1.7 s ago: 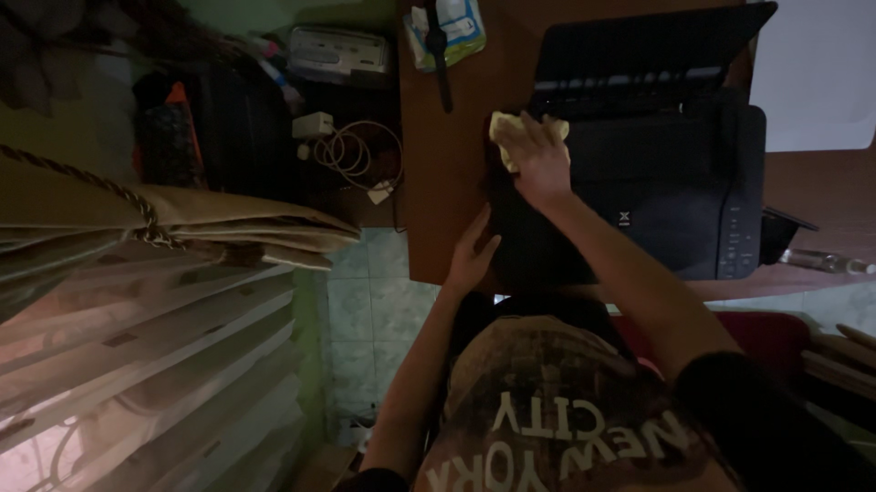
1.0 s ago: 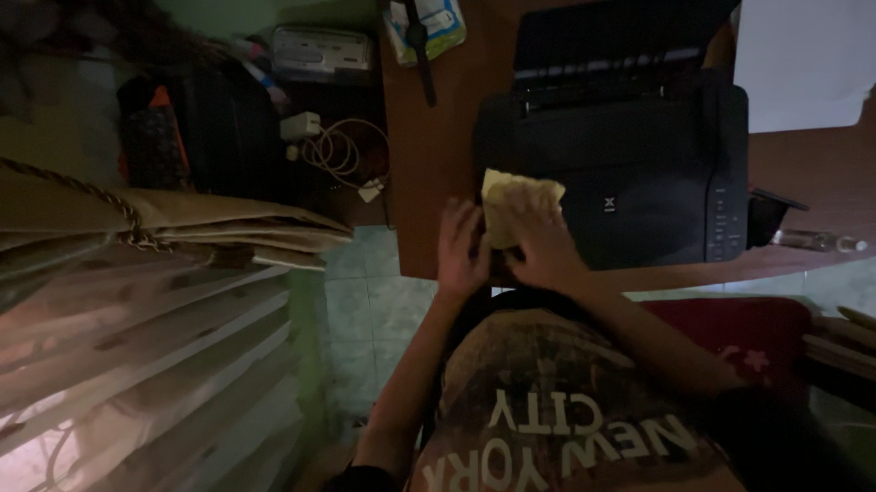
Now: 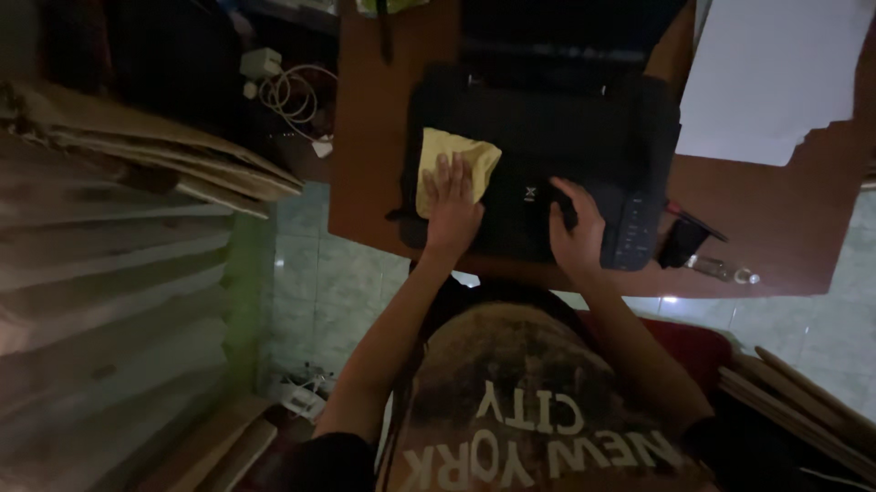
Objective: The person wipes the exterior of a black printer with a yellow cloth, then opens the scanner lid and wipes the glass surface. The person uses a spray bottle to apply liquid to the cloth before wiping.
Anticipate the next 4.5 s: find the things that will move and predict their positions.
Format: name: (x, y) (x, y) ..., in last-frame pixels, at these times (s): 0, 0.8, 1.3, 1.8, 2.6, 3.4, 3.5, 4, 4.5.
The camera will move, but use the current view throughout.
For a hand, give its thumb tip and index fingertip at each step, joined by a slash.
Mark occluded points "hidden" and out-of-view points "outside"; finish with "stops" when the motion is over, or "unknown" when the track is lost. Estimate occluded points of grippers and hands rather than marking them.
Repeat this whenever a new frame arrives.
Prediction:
yellow cloth: (456, 169) (555, 182) (542, 178) (516, 194) (558, 142) (472, 166) (459, 163) (425, 199) (426, 147)
left hand: (478, 204)/(463, 164) (569, 223)/(579, 179) (546, 222)/(566, 195) (470, 213)/(458, 178) (382, 178)/(374, 167) (358, 184)/(363, 165) (356, 186)/(362, 164) (347, 192)/(351, 165) (349, 190)/(349, 166)
right hand: (556, 202)/(555, 179) (615, 225)/(619, 205) (574, 218)/(565, 189) (533, 200)/(555, 174) (553, 179)/(575, 160) (461, 187)/(440, 160) (451, 192)/(425, 161) (419, 232)/(394, 215) (429, 182)/(389, 155)

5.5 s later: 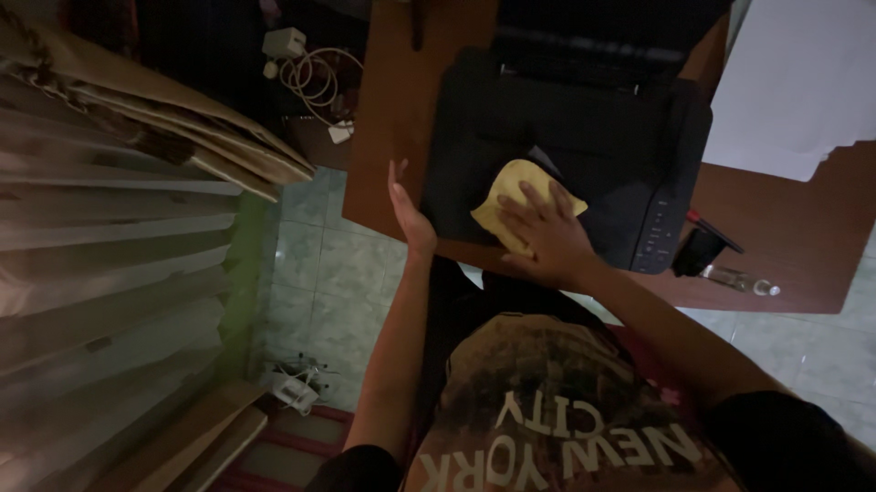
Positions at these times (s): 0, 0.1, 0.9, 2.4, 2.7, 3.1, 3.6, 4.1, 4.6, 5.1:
yellow cloth: (526, 204) (527, 202) (511, 169) (511, 121) (506, 95) (533, 139) (591, 132) (562, 112) (560, 117) (561, 140)
left hand: (395, 185)/(392, 159) (396, 185)/(394, 159) (405, 183)/(401, 160) (459, 152)/(447, 125) (466, 154)/(451, 125) (465, 154)/(448, 125) (468, 156)/(453, 126) (470, 158)/(456, 129) (481, 161)/(473, 131) (500, 168)/(496, 139)
right hand: (510, 252)/(500, 213) (509, 245)/(498, 212) (463, 205)/(477, 151) (478, 147)/(470, 114) (472, 116)/(466, 83) (507, 170)/(497, 141) (551, 140)/(554, 115) (527, 130)/(513, 112) (531, 135)/(510, 119) (532, 172)/(508, 143)

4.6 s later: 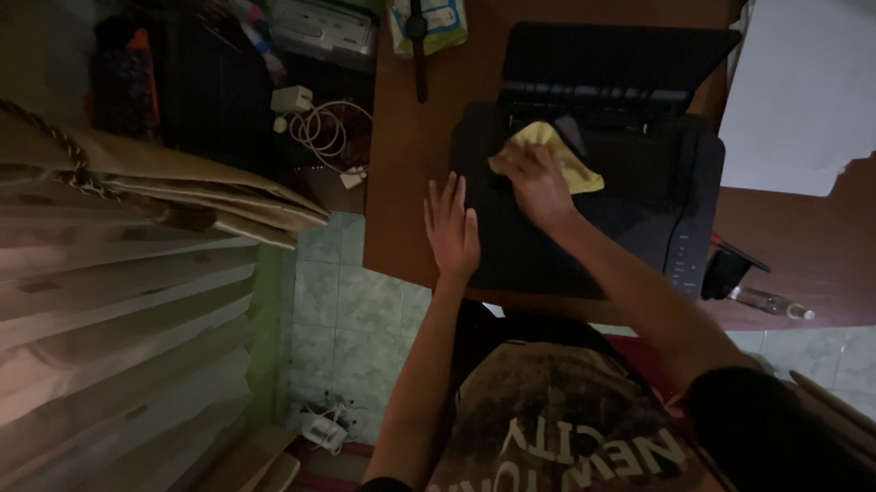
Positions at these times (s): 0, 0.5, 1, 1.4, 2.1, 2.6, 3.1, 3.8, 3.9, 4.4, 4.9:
yellow cloth: (546, 157) (549, 179) (630, 209) (642, 220) (589, 145) (586, 79) (594, 89) (590, 97) (592, 100) (617, 48) (604, 102)
left hand: (469, 208)/(460, 178) (488, 213)/(483, 184) (522, 217)/(513, 188) (521, 186)/(504, 155) (528, 156)/(509, 122) (533, 112)/(521, 80) (532, 115)/(528, 73) (530, 118)/(526, 75) (531, 120)/(526, 73) (539, 124)/(539, 69) (543, 121)/(532, 62)
right hand: (519, 175)/(497, 162) (524, 209)/(497, 185) (596, 223)/(579, 196) (604, 215)/(594, 187) (553, 139)/(551, 122) (551, 69)/(548, 46) (548, 102)/(537, 72) (547, 113)/(538, 86) (551, 118)/(541, 94) (586, 62)/(591, 43) (561, 114)/(555, 96)

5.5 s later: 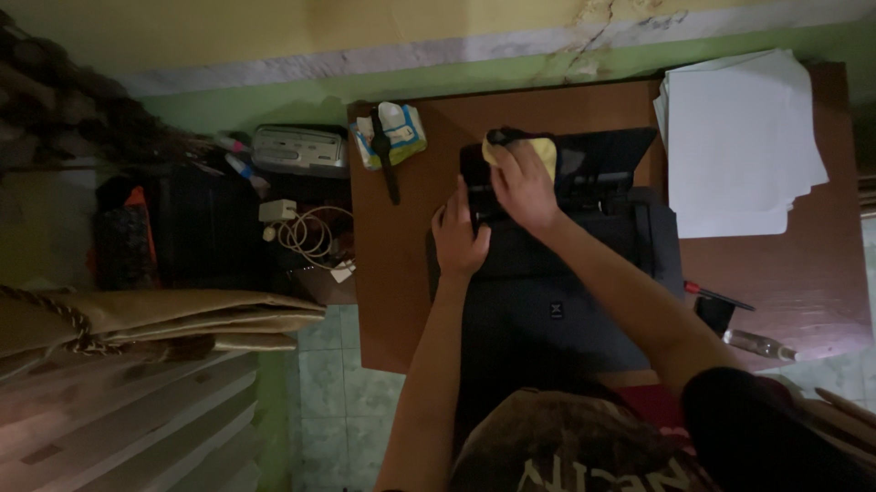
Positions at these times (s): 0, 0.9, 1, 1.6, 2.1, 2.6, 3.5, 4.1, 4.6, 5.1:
yellow cloth: (524, 156) (533, 185) (522, 174) (538, 204) (649, 290) (634, 310) (531, 251) (622, 337) (645, 304) (643, 338)
left hand: (483, 223)/(460, 178) (486, 229)/(452, 181) (487, 228)/(453, 181) (483, 228)/(451, 181) (466, 231)/(444, 200) (467, 310)/(452, 278) (481, 300)/(465, 266) (548, 336)/(536, 300) (555, 356)/(543, 321) (559, 364)/(547, 327)
right hand: (495, 167)/(493, 149) (495, 197)/(482, 179) (488, 184)/(479, 166) (501, 225)/(491, 211) (616, 287)/(622, 269) (592, 326)/(603, 294) (513, 268)/(497, 243) (600, 360)/(595, 337) (619, 322)/(625, 298) (630, 362)/(619, 336)

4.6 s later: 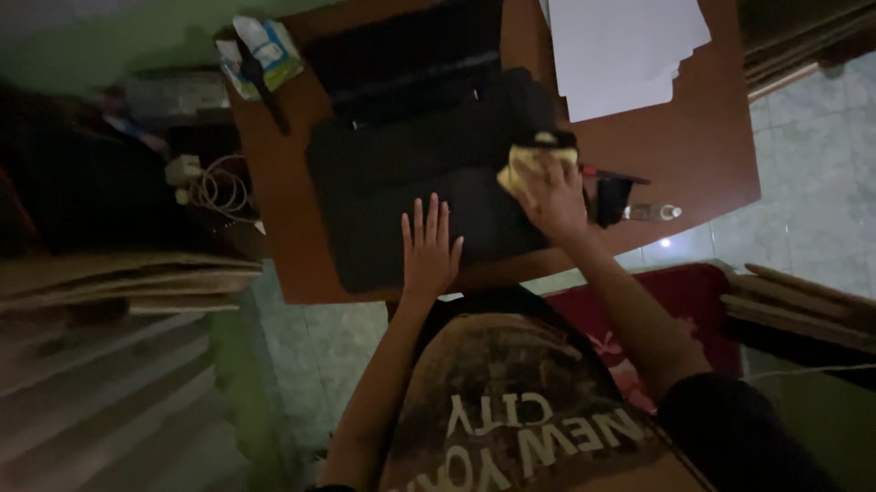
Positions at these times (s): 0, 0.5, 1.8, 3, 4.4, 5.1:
yellow cloth: (537, 167) (542, 202) (539, 271) (603, 249) (576, 188) (578, 166)
small clear spray bottle: (652, 212) (652, 212) (665, 207) (693, 169) stops
left hand: (461, 236)/(443, 203) (466, 243)/(449, 210) (534, 288)/(527, 274) (595, 276)/(582, 259) (565, 253)/(521, 202) (566, 256)/(521, 203)
right hand: (517, 191)/(516, 164) (535, 229)/(518, 204) (632, 212)/(673, 199) (624, 227)/(612, 217) (559, 242)/(550, 196) (564, 198)/(545, 167)

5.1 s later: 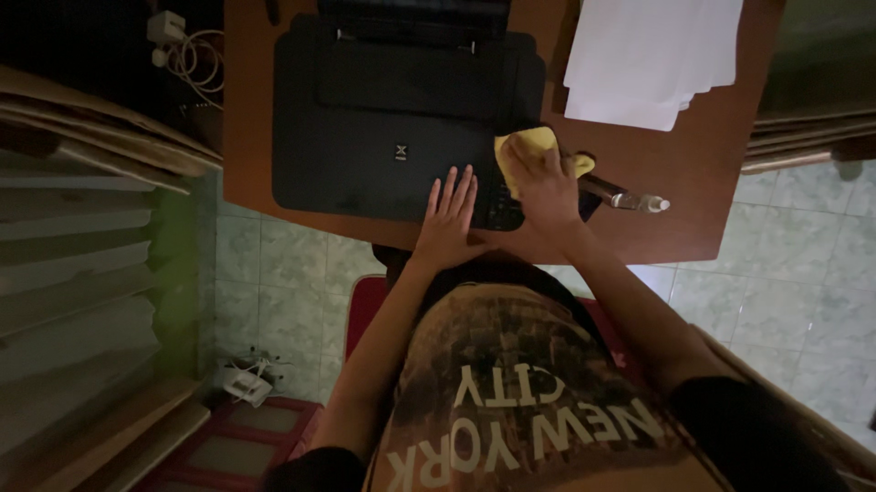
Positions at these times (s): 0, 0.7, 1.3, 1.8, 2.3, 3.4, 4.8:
yellow cloth: (537, 157) (532, 157) (550, 86) (533, 137) (539, 77) (453, 95) (501, 100)
left hand: (498, 246)/(471, 177) (501, 213)/(477, 128) (513, 195)/(481, 103) (511, 200)/(482, 100) (512, 185)/(466, 90) (459, 150)/(402, 85) (444, 149)/(397, 83)
right hand: (514, 186)/(504, 147) (529, 184)/(505, 149) (535, 113)/(520, 71) (511, 179)/(503, 126) (498, 106)/(502, 67) (424, 141)/(403, 100) (474, 129)/(457, 88)

